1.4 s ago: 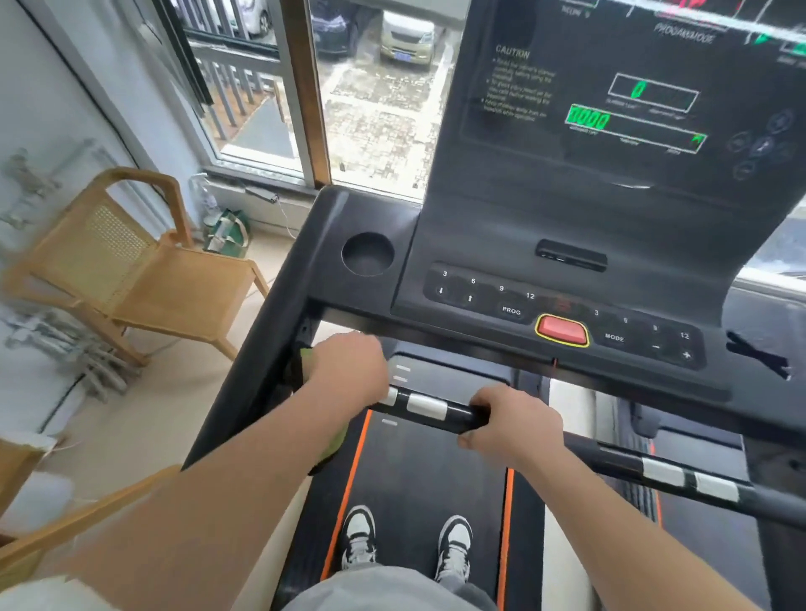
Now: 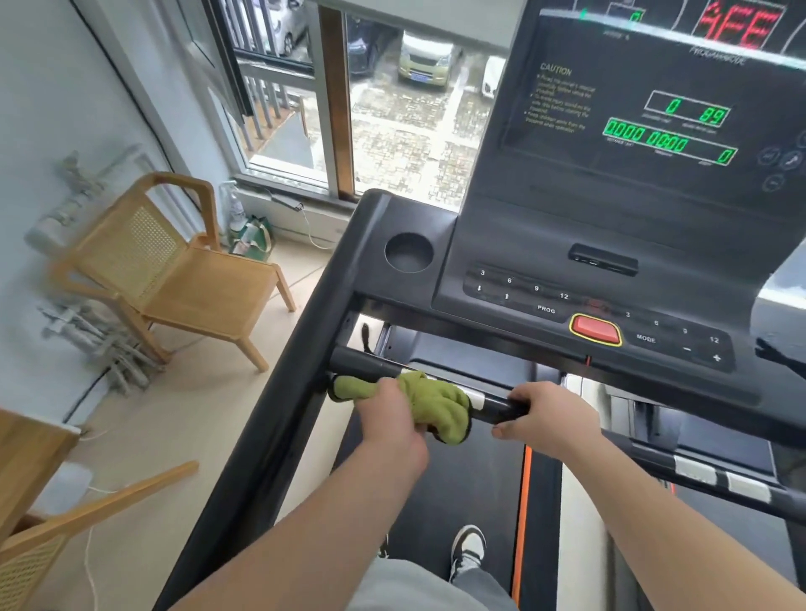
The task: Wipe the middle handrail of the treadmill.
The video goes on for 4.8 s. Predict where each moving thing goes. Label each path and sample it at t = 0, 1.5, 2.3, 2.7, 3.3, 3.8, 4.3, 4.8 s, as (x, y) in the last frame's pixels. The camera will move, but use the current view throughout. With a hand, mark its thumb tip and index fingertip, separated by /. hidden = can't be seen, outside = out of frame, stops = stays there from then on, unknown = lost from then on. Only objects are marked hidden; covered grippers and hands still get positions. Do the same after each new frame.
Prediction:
green and grey cleaning cloth: (426, 401) (549, 464) (551, 457) (569, 468) (558, 487) (575, 473) (576, 501) (603, 528)
left hand: (403, 390)/(411, 384) (553, 414)/(560, 406) (555, 441)/(567, 409) (562, 457)/(580, 419) (578, 422)/(572, 402) (579, 422)/(584, 416) (544, 463)/(559, 472) (582, 496)/(598, 493)
right hand: (490, 428)/(509, 417) (613, 466)/(619, 445) (646, 470)/(654, 452) (647, 469)/(658, 461) (646, 469)/(676, 469) (644, 470)/(664, 467) stops

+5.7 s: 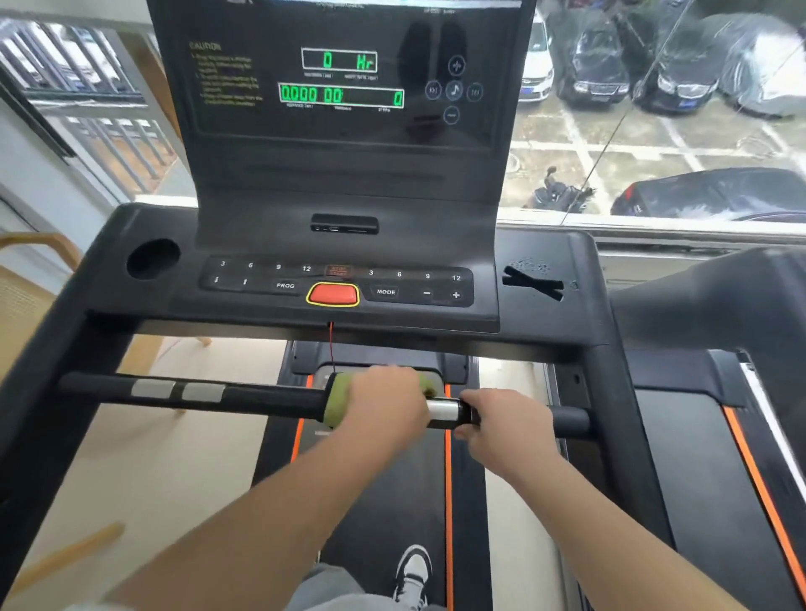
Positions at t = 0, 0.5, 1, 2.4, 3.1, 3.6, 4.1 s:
green and grey cleaning cloth: (343, 397) (383, 445) (378, 450) (456, 386) (530, 413) (558, 418) (550, 450)
left hand: (407, 397)/(412, 391) (416, 391)/(408, 389) (409, 388)/(403, 386) (453, 384)/(452, 393) (524, 436)/(521, 412) (567, 433)/(547, 400) (560, 430)/(553, 397)
right hand: (458, 415)/(465, 405) (455, 416)/(464, 404) (455, 418)/(461, 400) (513, 435)/(521, 412) (549, 437)/(540, 421) (600, 447)/(583, 467) (599, 462)/(649, 470)

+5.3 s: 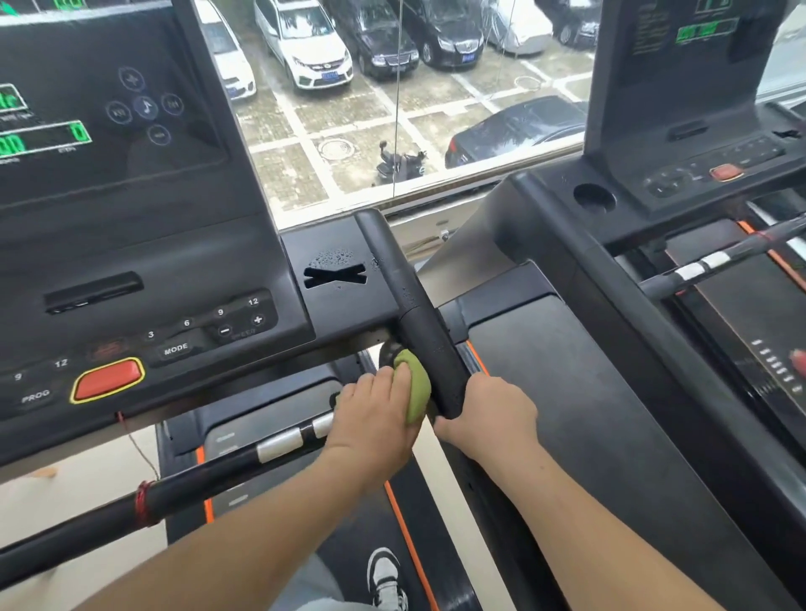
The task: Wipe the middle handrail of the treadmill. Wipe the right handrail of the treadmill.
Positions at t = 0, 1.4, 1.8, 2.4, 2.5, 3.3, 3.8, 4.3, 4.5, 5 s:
green and grey cleaning cloth: (414, 384) (332, 431) (260, 440) (261, 535) (231, 550) (300, 504) (344, 385) (363, 491) (376, 455) (333, 417)
left hand: (416, 413)/(397, 374) (332, 484)/(324, 420) (270, 473)/(254, 451) (228, 529)/(238, 515) (191, 558)/(199, 542) (275, 495)/(282, 482) (336, 398)/(343, 394) (338, 473)/(348, 466) (366, 451)/(372, 437) (315, 361)/(310, 359)
right hand: (436, 410)/(470, 397) (427, 403)/(456, 368) (427, 400)/(455, 378) (347, 431)/(341, 391) (322, 436)/(323, 403) (324, 429)/(302, 404) (432, 379)/(428, 343) (431, 393)/(458, 371) (426, 396)/(459, 372) (412, 342)/(450, 321)

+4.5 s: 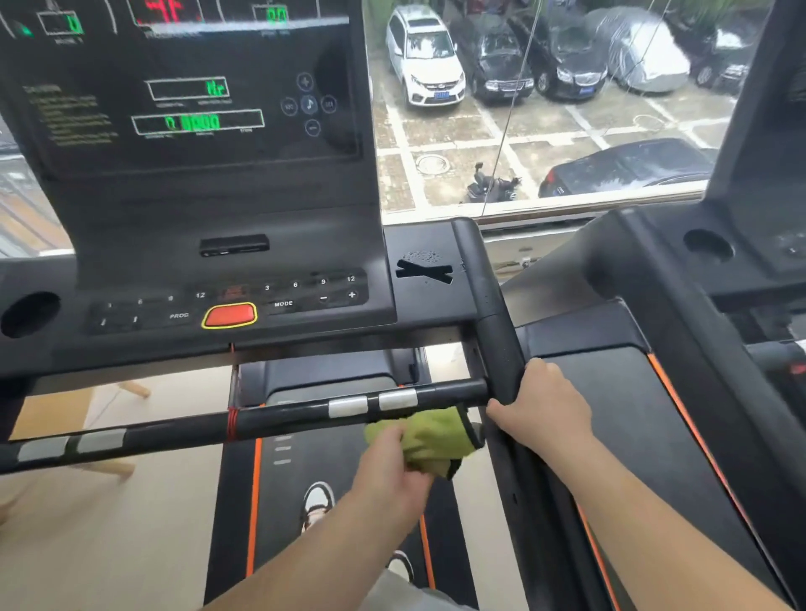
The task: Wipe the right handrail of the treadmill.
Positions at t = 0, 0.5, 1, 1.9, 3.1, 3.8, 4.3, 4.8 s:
green and grey cleaning cloth: (431, 438) (405, 389) (435, 212) (453, 278) (458, 291) (451, 231) (455, 296) (447, 286)
left hand: (423, 432)/(430, 421) (399, 336)/(394, 334) (435, 242)/(442, 217) (440, 347)/(455, 310) (460, 314)/(459, 294) (438, 253)/(455, 230) (411, 340)/(449, 311) (401, 328)/(431, 297)
right hand: (488, 398)/(525, 385) (485, 343)/(525, 334) (449, 310)/(491, 284) (466, 322)/(492, 287) (479, 313)/(490, 284) (466, 321)/(492, 284) (468, 316)/(482, 287) (465, 318)/(518, 278)

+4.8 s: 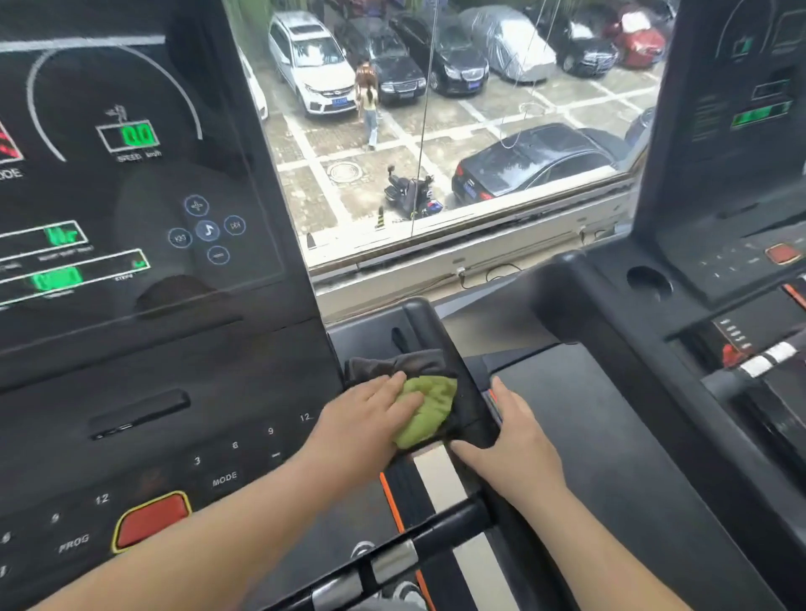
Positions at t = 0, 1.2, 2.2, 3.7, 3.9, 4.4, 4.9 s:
green and grey cleaning cloth: (419, 396) (496, 395) (536, 513) (556, 548) outside (516, 509) (518, 604)
left hand: (378, 461)/(404, 413) (483, 429)/(500, 398) (506, 534)/(548, 499) (537, 591)/(566, 535) outside (483, 535)/(528, 486) (493, 577)/(519, 539)
right hand: (451, 442)/(494, 375) (511, 563)/(543, 543) outside outside outside outside/(557, 581) (536, 610)/(533, 515)

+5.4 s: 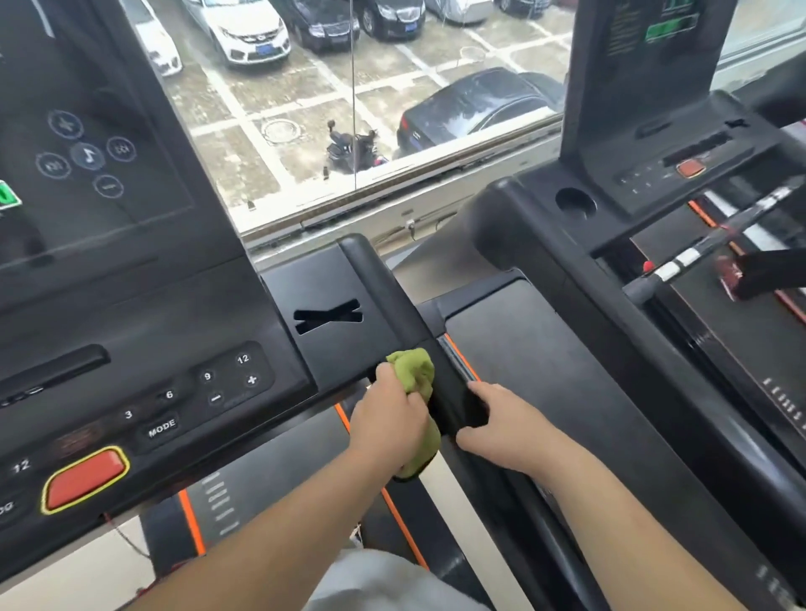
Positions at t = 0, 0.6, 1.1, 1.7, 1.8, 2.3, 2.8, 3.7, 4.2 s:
green and grey cleaning cloth: (416, 391) (451, 403) (536, 497) (591, 599) (578, 580) (620, 607) outside outside outside
left hand: (404, 397)/(401, 387) (439, 398)/(452, 379) (522, 518)/(534, 469) outside/(596, 574) (564, 582)/(582, 551) (611, 610)/(608, 599) outside outside outside
right hand: (462, 433)/(464, 384) (562, 467)/(544, 485) (657, 603)/outside outside outside outside outside outside outside

